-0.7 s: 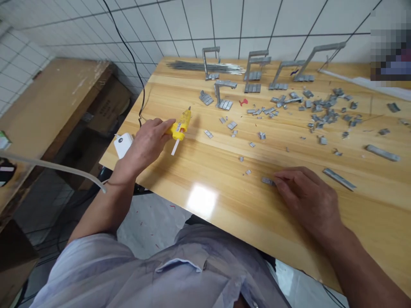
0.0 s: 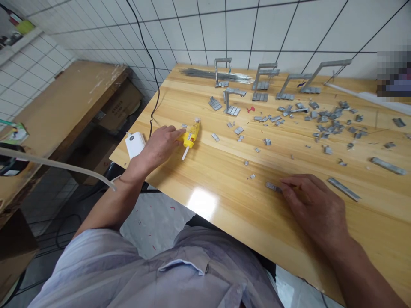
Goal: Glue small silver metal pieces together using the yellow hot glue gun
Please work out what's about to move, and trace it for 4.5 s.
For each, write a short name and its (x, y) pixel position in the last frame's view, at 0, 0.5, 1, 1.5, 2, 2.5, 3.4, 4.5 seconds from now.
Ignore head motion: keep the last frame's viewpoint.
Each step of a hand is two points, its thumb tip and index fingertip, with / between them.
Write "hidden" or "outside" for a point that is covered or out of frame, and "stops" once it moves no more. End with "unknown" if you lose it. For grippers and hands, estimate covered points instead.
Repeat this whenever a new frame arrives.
yellow hot glue gun: (190, 136) (192, 136) (189, 137) (224, 172) stops
left hand: (177, 140)/(185, 132) (179, 140)/(186, 132) (178, 142)/(185, 134) (213, 170)/(225, 164) (216, 172)/(227, 165) (213, 167)/(227, 164) (211, 166)/(227, 166) (214, 170)/(226, 165)

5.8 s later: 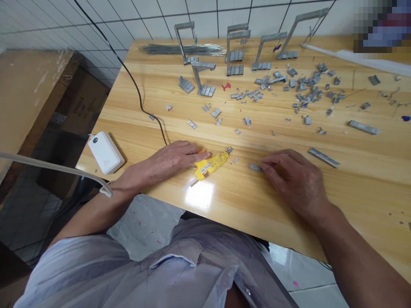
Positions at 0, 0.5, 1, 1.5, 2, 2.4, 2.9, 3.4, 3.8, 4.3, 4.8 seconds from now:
yellow hot glue gun: (209, 164) (208, 164) (206, 166) (205, 175) (202, 188) (185, 155) (150, 119) (169, 130) (166, 125) (188, 133) (190, 132)
small silver metal piece: (232, 163) (232, 163) (232, 163) (232, 163) (232, 163) (232, 163) (232, 163) (232, 163) (232, 163) (232, 163) (241, 169)
left hand: (195, 161)/(210, 156) (193, 159)/(209, 155) (189, 162)/(207, 158) (189, 169)/(207, 165) (183, 186)/(204, 174) (175, 171)/(191, 148) (142, 129)/(146, 117) (155, 137)/(162, 127) (157, 135)/(161, 126) (179, 143)/(180, 128) (188, 142)/(186, 127)
right hand: (266, 163)/(261, 165) (266, 163)/(261, 164) (269, 162)/(262, 164) (269, 160)/(264, 161) (264, 162)/(261, 160) (262, 162)/(260, 158) (251, 173)/(248, 172) (252, 174)/(247, 174) (252, 174)/(248, 174) (244, 178)/(243, 174) (230, 181)/(235, 176)

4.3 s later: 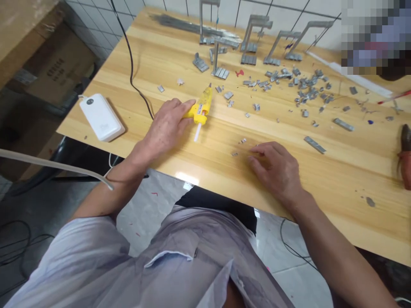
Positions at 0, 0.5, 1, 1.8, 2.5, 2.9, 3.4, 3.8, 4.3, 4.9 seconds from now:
small silver metal piece: (234, 154) (240, 156) (249, 158) (270, 162) (258, 156) (258, 150) (255, 151) (256, 149) stops
left hand: (193, 116)/(194, 103) (201, 118)/(198, 104) (194, 120)/(198, 107) (196, 115)/(197, 104) (286, 173)/(269, 169) (295, 162)/(266, 166) (290, 158)/(264, 165) (286, 153)/(266, 160) (279, 159)/(262, 162) (278, 158)/(265, 163)
right hand: (252, 156)/(250, 153) (238, 158)/(242, 155) (241, 155)/(242, 156) (265, 165)/(264, 160) (274, 174)/(273, 170) (277, 171)/(289, 164) (274, 162)/(275, 160) (276, 159)/(275, 157) (271, 158)/(271, 157) (269, 157)/(266, 153)

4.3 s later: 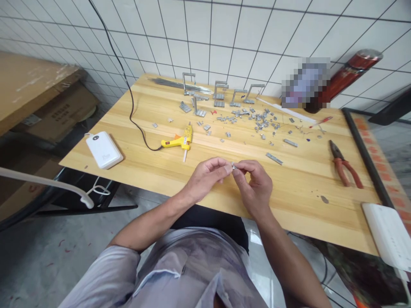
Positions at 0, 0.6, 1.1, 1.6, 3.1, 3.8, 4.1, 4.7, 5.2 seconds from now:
small silver metal piece: (233, 166) (233, 165) (246, 155) (250, 143) (241, 152) stops
left hand: (235, 167)/(229, 172) (234, 166)/(230, 172) (228, 155)/(223, 161) (166, 109)/(165, 111) (171, 109)/(171, 112) (132, 26)/(139, 29) (210, 155)/(207, 150) (217, 174)/(215, 175) (193, 126)/(193, 128)
right hand: (235, 169)/(233, 168) (233, 168)/(232, 166) (246, 157)/(246, 156) (250, 145)/(250, 144) (241, 153)/(241, 153) stops

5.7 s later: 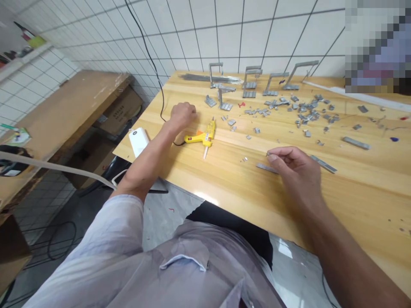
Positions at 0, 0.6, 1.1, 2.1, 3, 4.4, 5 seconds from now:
left hand: (194, 116)/(194, 116) (213, 122)/(208, 125) (235, 181)/(235, 174) (237, 166)/(232, 168) (236, 162)/(232, 166) unknown

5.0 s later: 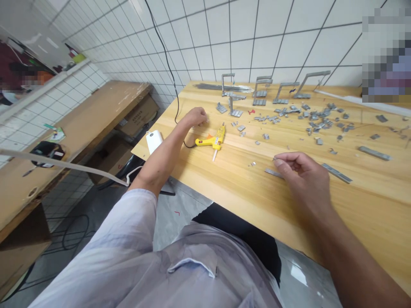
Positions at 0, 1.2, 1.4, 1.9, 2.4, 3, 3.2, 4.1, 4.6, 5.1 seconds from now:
small silver metal piece: (275, 159) (288, 125) (293, 108) (293, 101) (301, 104) (322, 100) (303, 100) (302, 101) (300, 102) (300, 97)
left hand: (204, 123)/(204, 121) (293, 122)/(277, 133) (298, 98)/(282, 119) (302, 85)/(280, 112) (302, 78)/(283, 105) (303, 89)/(286, 109) (303, 93)/(290, 110) (301, 93)/(292, 110) (302, 96)/(289, 115) (301, 91)/(285, 113)
right hand: (275, 161)/(275, 161) (288, 129)/(288, 124) (290, 117)/(297, 99) (293, 109)/(295, 95) (303, 105)/(309, 89) (332, 88)/(319, 121) (310, 101)/(309, 102) (302, 104)/(305, 98) (304, 105)/(295, 95) (304, 105)/(304, 93)

